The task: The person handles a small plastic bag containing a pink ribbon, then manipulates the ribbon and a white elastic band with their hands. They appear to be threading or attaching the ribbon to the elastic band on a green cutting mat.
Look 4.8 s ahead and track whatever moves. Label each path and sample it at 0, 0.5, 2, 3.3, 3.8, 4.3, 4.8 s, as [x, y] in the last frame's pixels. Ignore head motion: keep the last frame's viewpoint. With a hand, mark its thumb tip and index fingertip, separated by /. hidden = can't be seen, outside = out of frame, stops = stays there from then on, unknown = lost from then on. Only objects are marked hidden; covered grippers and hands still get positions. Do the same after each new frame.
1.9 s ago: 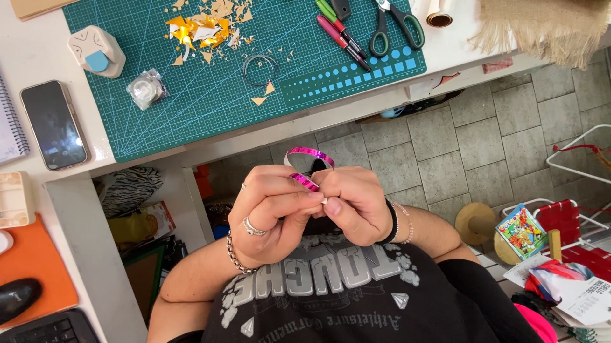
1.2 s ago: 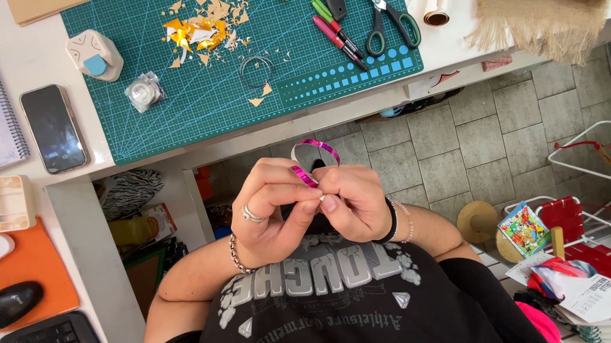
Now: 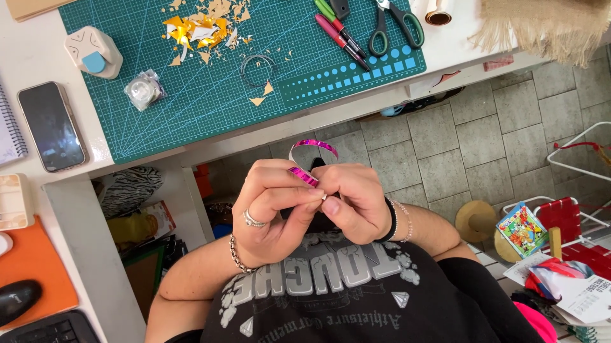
shiny pink ribbon strip: [305, 162] [309, 164] [308, 164] [307, 162] [307, 159] [317, 150] [320, 162]
right hand: [327, 194]/[320, 209] [328, 194]/[322, 211] [328, 196]/[323, 211] [328, 194]/[324, 209] [323, 185]/[319, 202] [319, 186]/[320, 178] [324, 182]/[325, 183]

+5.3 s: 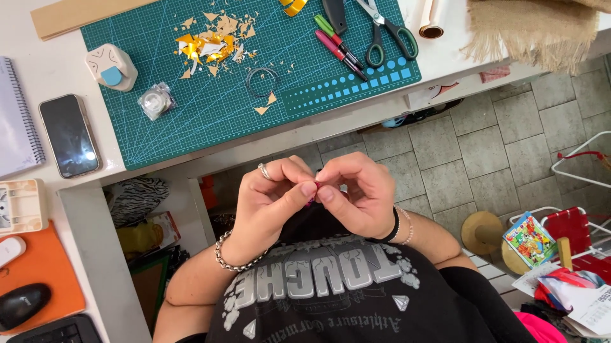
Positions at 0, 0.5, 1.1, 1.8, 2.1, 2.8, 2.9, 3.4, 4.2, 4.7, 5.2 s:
shiny pink ribbon strip: [316, 189] [318, 186] [318, 185] [323, 186] [320, 184] [301, 163] [302, 159] [310, 162] [314, 146] [317, 145] [313, 154]
left hand: [315, 183]/[315, 191] [318, 184]/[317, 197] [317, 183]/[316, 196] [321, 185]/[322, 195] [318, 185]/[319, 188] [312, 178]/[320, 182] [316, 181]/[323, 183] [325, 188]/[328, 185] [320, 191]/[328, 191] [320, 191]/[327, 191] [325, 193]/[326, 192]
right hand: [322, 183]/[321, 175] [323, 182]/[318, 180] [324, 180]/[321, 179] [326, 180]/[325, 180] [324, 184]/[323, 182] [324, 190]/[319, 193] [330, 187]/[318, 189] [333, 186]/[324, 190] [334, 198]/[323, 191] stops

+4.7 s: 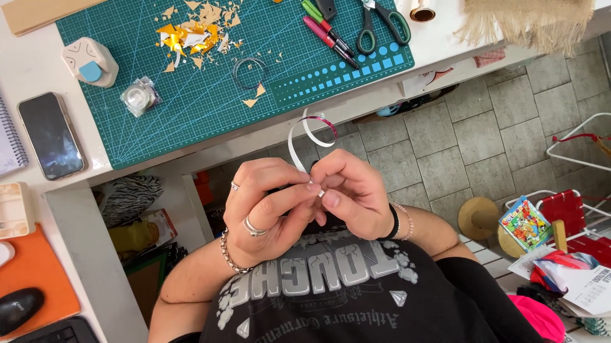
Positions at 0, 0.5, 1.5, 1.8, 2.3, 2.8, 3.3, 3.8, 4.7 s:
shiny pink ribbon strip: [305, 139] [301, 149] [306, 140] [309, 138] [299, 133] [295, 135] [308, 134] [297, 152] [330, 114]
curly whitish backing strip: hidden hidden hidden hidden hidden hidden hidden [279, 146] [249, 88]
left hand: [310, 187]/[317, 187] [314, 189]/[316, 188] [310, 190]/[318, 177] [308, 180]/[311, 178] [296, 162]/[305, 164] [299, 166]/[300, 161] [294, 161]/[296, 160] [252, 131]/[259, 142] [190, 67]/[196, 74]
right hand: [326, 193]/[313, 186] [326, 189]/[311, 188] [324, 177]/[317, 179] [316, 177]/[318, 181] [306, 172]/[299, 170] [308, 175]/[296, 167] [311, 165]/[304, 172] [321, 158]/[314, 167] [400, 140]/[392, 143]

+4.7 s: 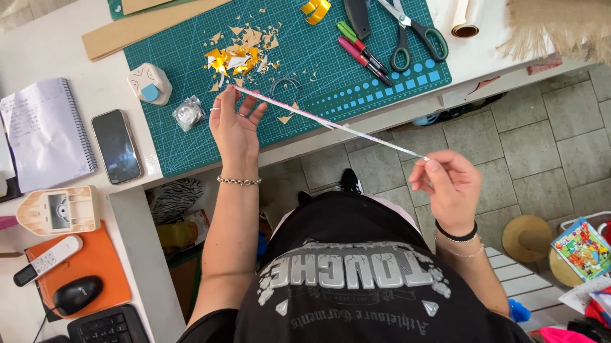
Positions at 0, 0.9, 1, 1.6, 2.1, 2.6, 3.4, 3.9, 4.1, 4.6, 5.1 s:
shiny pink ribbon strip: [358, 133] [409, 120] [437, 119] [454, 119] [344, 165] [318, 182] [308, 179] [282, 154] [280, 150] [250, 141] [198, 192]
curly whitish backing strip: [282, 106] [271, 95] [252, 96] [224, 118] stops
left hand: [230, 89]/[234, 95] [192, 79]/[197, 84] [189, 80]/[194, 84] [187, 87]/[181, 81] [333, 178]/[328, 166] [312, 182]/[311, 187] [293, 168]/[291, 172] [262, 161]/[266, 142] [259, 160]/[261, 136] [239, 160]/[233, 131] [173, 201]/[151, 183]
right hand: [429, 160]/[420, 163] [512, 141]/[501, 146] [531, 135]/[523, 138] [455, 123]/[450, 121] [352, 166]/[346, 168] [323, 178]/[319, 175] [322, 180]/[313, 159] [309, 175]/[301, 156] [318, 171]/[309, 152] [324, 132]/[320, 113] outside

